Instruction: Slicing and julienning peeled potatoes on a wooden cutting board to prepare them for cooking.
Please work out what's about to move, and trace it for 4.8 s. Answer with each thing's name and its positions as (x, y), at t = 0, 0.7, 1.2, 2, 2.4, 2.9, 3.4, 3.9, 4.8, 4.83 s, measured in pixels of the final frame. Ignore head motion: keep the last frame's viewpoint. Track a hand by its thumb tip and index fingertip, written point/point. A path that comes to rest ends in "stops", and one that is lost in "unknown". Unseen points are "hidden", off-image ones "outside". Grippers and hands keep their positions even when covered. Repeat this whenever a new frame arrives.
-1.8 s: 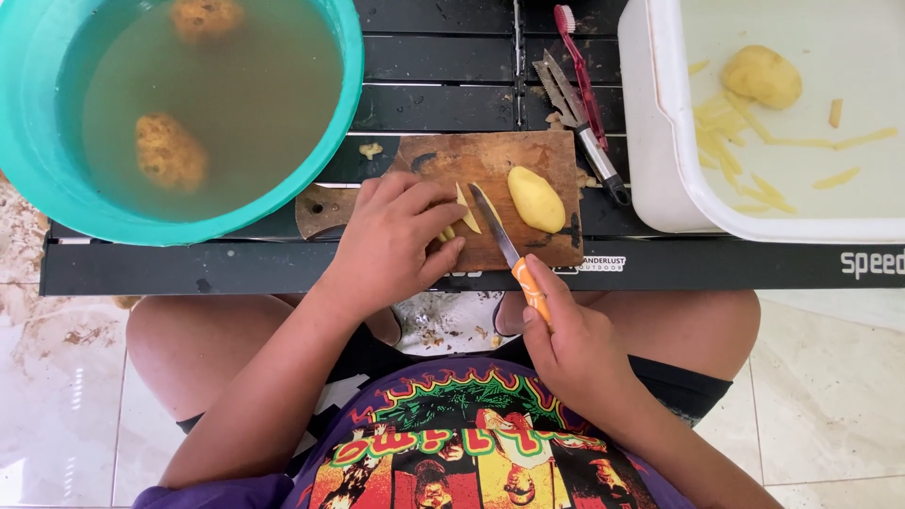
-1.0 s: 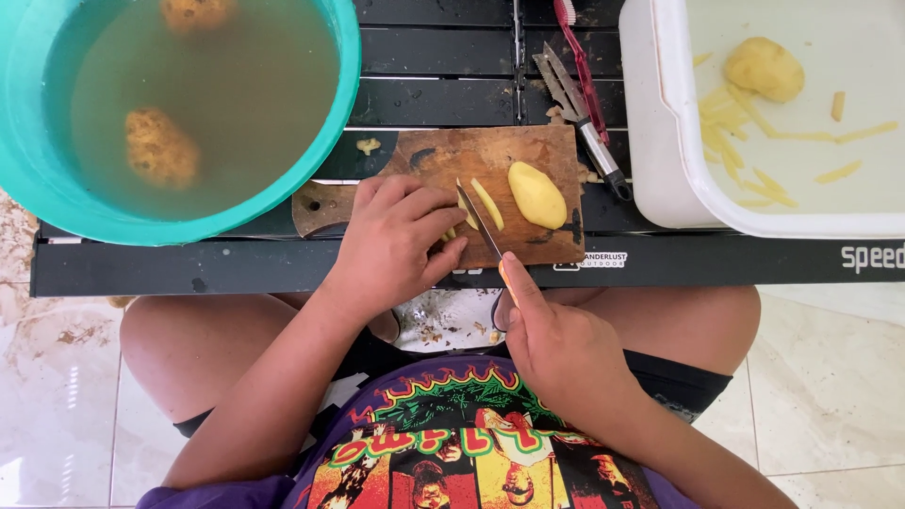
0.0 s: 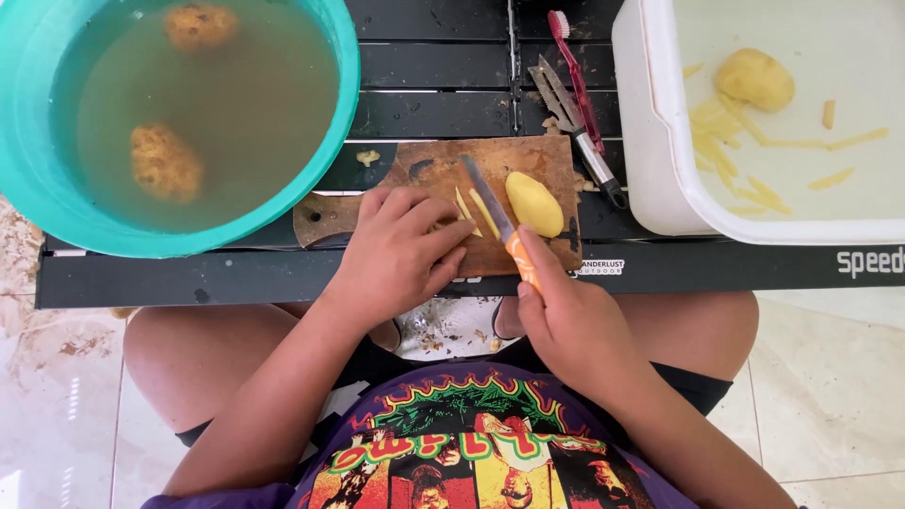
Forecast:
orange-handled knife: (505, 230) (517, 248) (523, 248) (511, 258) (513, 259) (520, 256) (518, 256) (528, 249) (495, 251) (495, 251)
left hand: (466, 243)/(465, 230) (472, 248)/(453, 232) (476, 264)/(482, 219) (469, 271)/(483, 223) (471, 271)/(484, 223) (473, 270)/(489, 222) (475, 266)/(485, 222) (450, 249)/(445, 228) (444, 233)/(443, 221) (442, 232)/(449, 215)
right hand: (528, 296)/(525, 230) (540, 312)/(536, 250) (544, 308)/(543, 247) (533, 319)/(534, 262) (537, 318)/(538, 261) (542, 318)/(539, 260) (544, 315)/(533, 258) (557, 300)/(550, 257) (539, 280)/(521, 265) (541, 280)/(522, 264)

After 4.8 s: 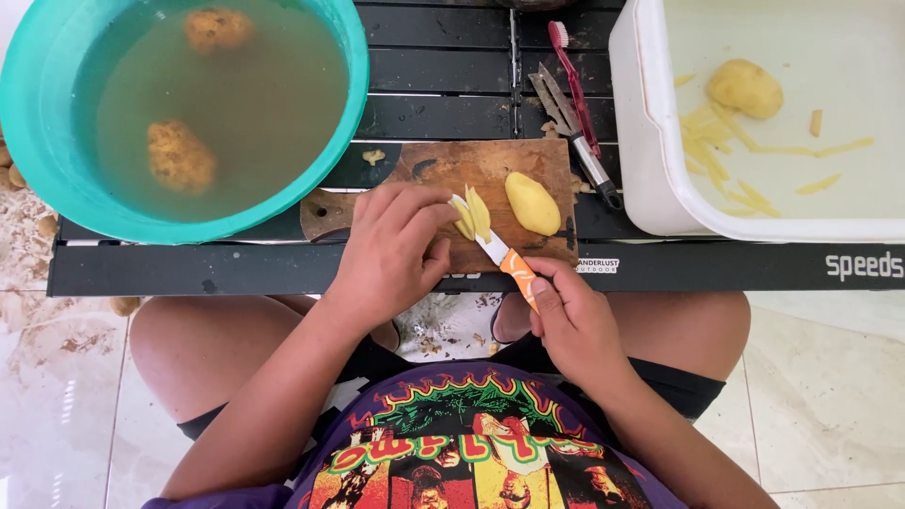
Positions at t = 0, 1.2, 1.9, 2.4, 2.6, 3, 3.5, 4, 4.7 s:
orange-handled knife: (498, 252) (856, 120) (676, 148) (594, 170) (552, 161) (519, 210) (516, 218) stops
peeled potato half: (532, 204) (532, 204) (547, 218) (456, 187) (451, 176) stops
left hand: (447, 231)/(454, 214) (458, 240)/(468, 199) (537, 235)/(568, 205) (486, 215)/(484, 155) (488, 206)/(460, 146) (473, 217)/(458, 129) (474, 212)/(461, 134) (478, 213)/(465, 140) (479, 212)/(466, 145)
right hand: (543, 281)/(524, 265) outside (682, 238)/(706, 214) (613, 243)/(633, 206) (571, 211)/(591, 190) (532, 236)/(552, 218) (528, 241)/(551, 225) stops

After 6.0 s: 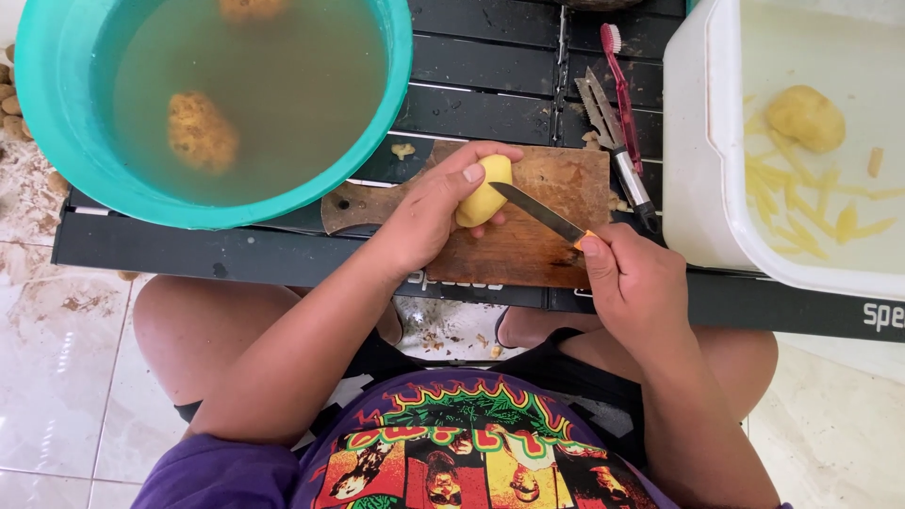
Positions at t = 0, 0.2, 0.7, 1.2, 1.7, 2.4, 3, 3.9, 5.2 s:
orange-handled knife: (557, 223) (558, 225) (553, 225) (563, 232) (559, 226) (556, 232) (593, 207) (544, 241) (536, 231)
peeled potato half: (484, 191) (486, 191) (487, 191) (496, 194) (489, 192) (496, 192) (481, 187) (472, 183) (464, 178)
left hand: (474, 168)/(514, 151) (483, 172)/(517, 160) (490, 173)/(517, 167) (484, 192)/(528, 162) (475, 210)/(522, 151) (477, 213)/(523, 156) (495, 233)/(506, 149) (453, 151)/(487, 140) (488, 215)/(480, 136)
right hand: (595, 240)/(583, 242) (593, 242)/(585, 244) (587, 241)/(586, 244) (603, 236)/(592, 278) (594, 232)/(582, 260) (589, 228)/(590, 274) (628, 214)/(601, 246) (569, 266)/(565, 239) (551, 262)/(555, 230)

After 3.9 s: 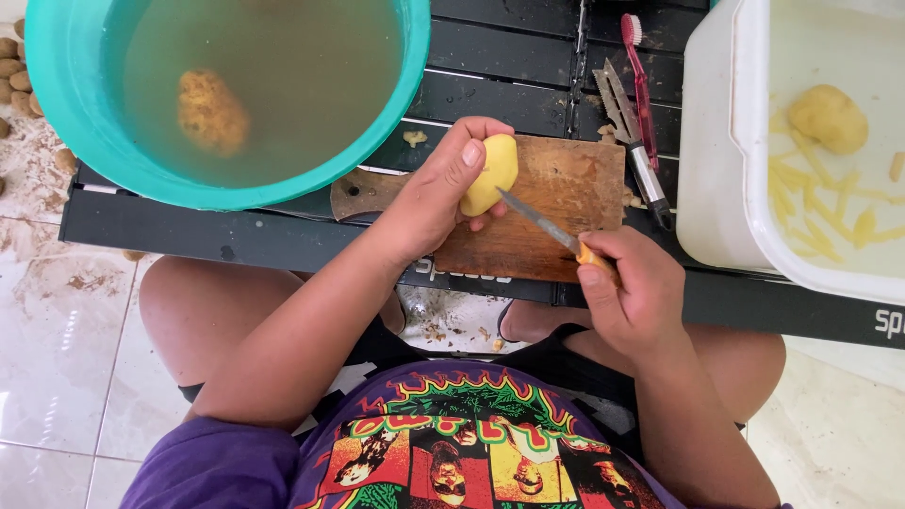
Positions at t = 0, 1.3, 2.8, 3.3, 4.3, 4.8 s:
orange-handled knife: (560, 236) (552, 226) (552, 223) (558, 225) (603, 217) (607, 221)
peeled potato half: (489, 174) (481, 169) (481, 171) (485, 177) (475, 162) (462, 151)
left hand: (472, 140)/(505, 130) (504, 208)/(499, 126) (506, 208)/(503, 141) (510, 209)/(512, 151) (523, 203)/(494, 121) (508, 170)/(477, 113)
right hand: (586, 262)/(582, 234) (567, 258)/(572, 225) (566, 257)/(576, 225) (565, 254)/(580, 225) (608, 246)/(616, 221) (639, 240)/(624, 230)

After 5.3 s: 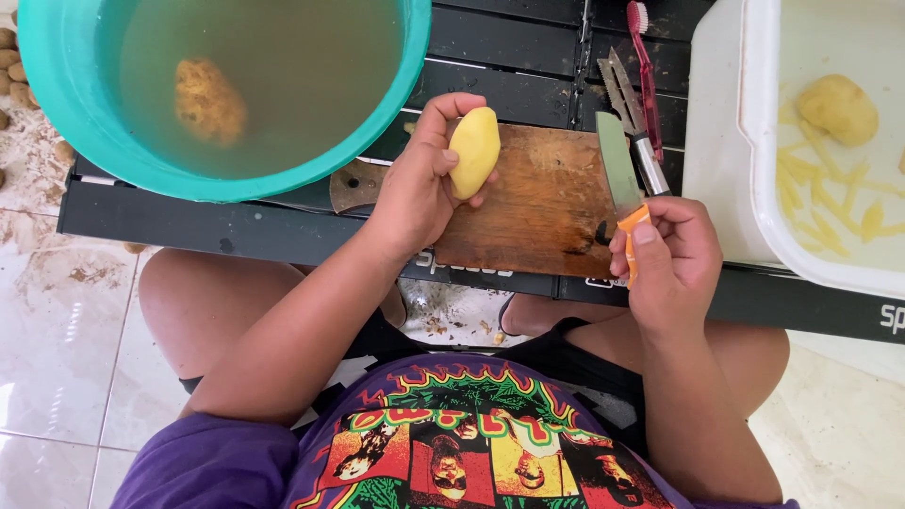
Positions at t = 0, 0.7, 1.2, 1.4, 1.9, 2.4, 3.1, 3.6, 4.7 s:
orange-handled knife: (625, 198) (629, 181) (589, 212) (572, 243) (572, 254) (566, 253) (547, 241) (547, 251) (558, 249)
peeled potato half: (472, 151) (516, 216) (522, 215) (523, 217) (528, 212) stops
left hand: (447, 166)/(478, 104) (505, 240)/(535, 212) (532, 246)/(508, 193) (527, 249)/(519, 199) stops
right hand: (641, 228)/(647, 211) (634, 223)/(648, 201) (607, 267)/(618, 231) (589, 296)/(599, 264) (580, 316)/(593, 266) (578, 319)/(588, 265) (557, 309)/(566, 252) (561, 311)/(558, 263) (569, 319)/(580, 264)

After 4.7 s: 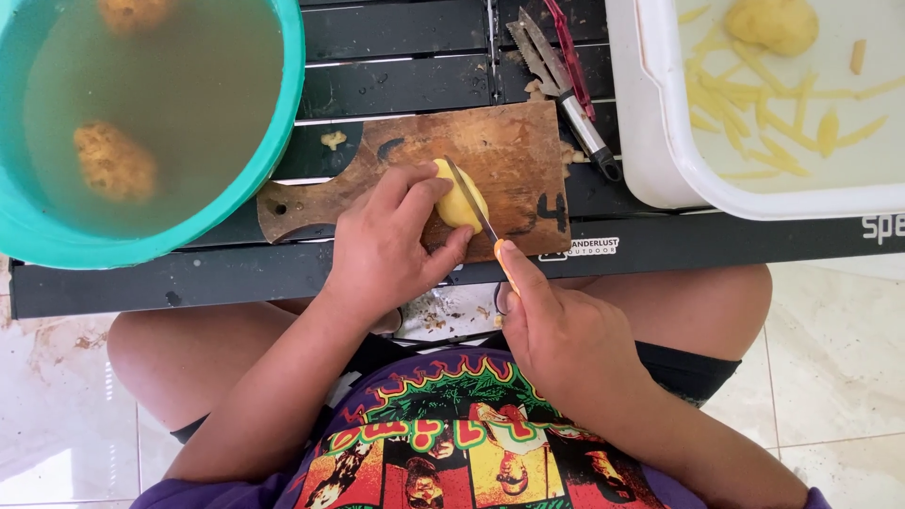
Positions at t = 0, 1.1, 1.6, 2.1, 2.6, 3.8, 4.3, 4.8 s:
orange-handled knife: (489, 230) (483, 236) (488, 231) (486, 235) (479, 235) (494, 244) (473, 236) (456, 235)
peeled potato half: (458, 195) (454, 196) (452, 202) (453, 197) (449, 200) (434, 214) (414, 209) (419, 204)
left hand: (461, 230)/(441, 183) (460, 227)/(437, 187) (464, 228)/(441, 194) (454, 228)/(434, 184) (449, 227)/(435, 191) (433, 228)/(434, 191) (406, 237)/(402, 201) (437, 230)/(412, 203)
right hand: (515, 300)/(513, 242) (507, 311)/(503, 248) (512, 287)/(508, 232) (512, 301)/(512, 243) (502, 306)/(502, 245) (522, 311)/(523, 248) (492, 303)/(495, 239) (483, 298)/(469, 238)

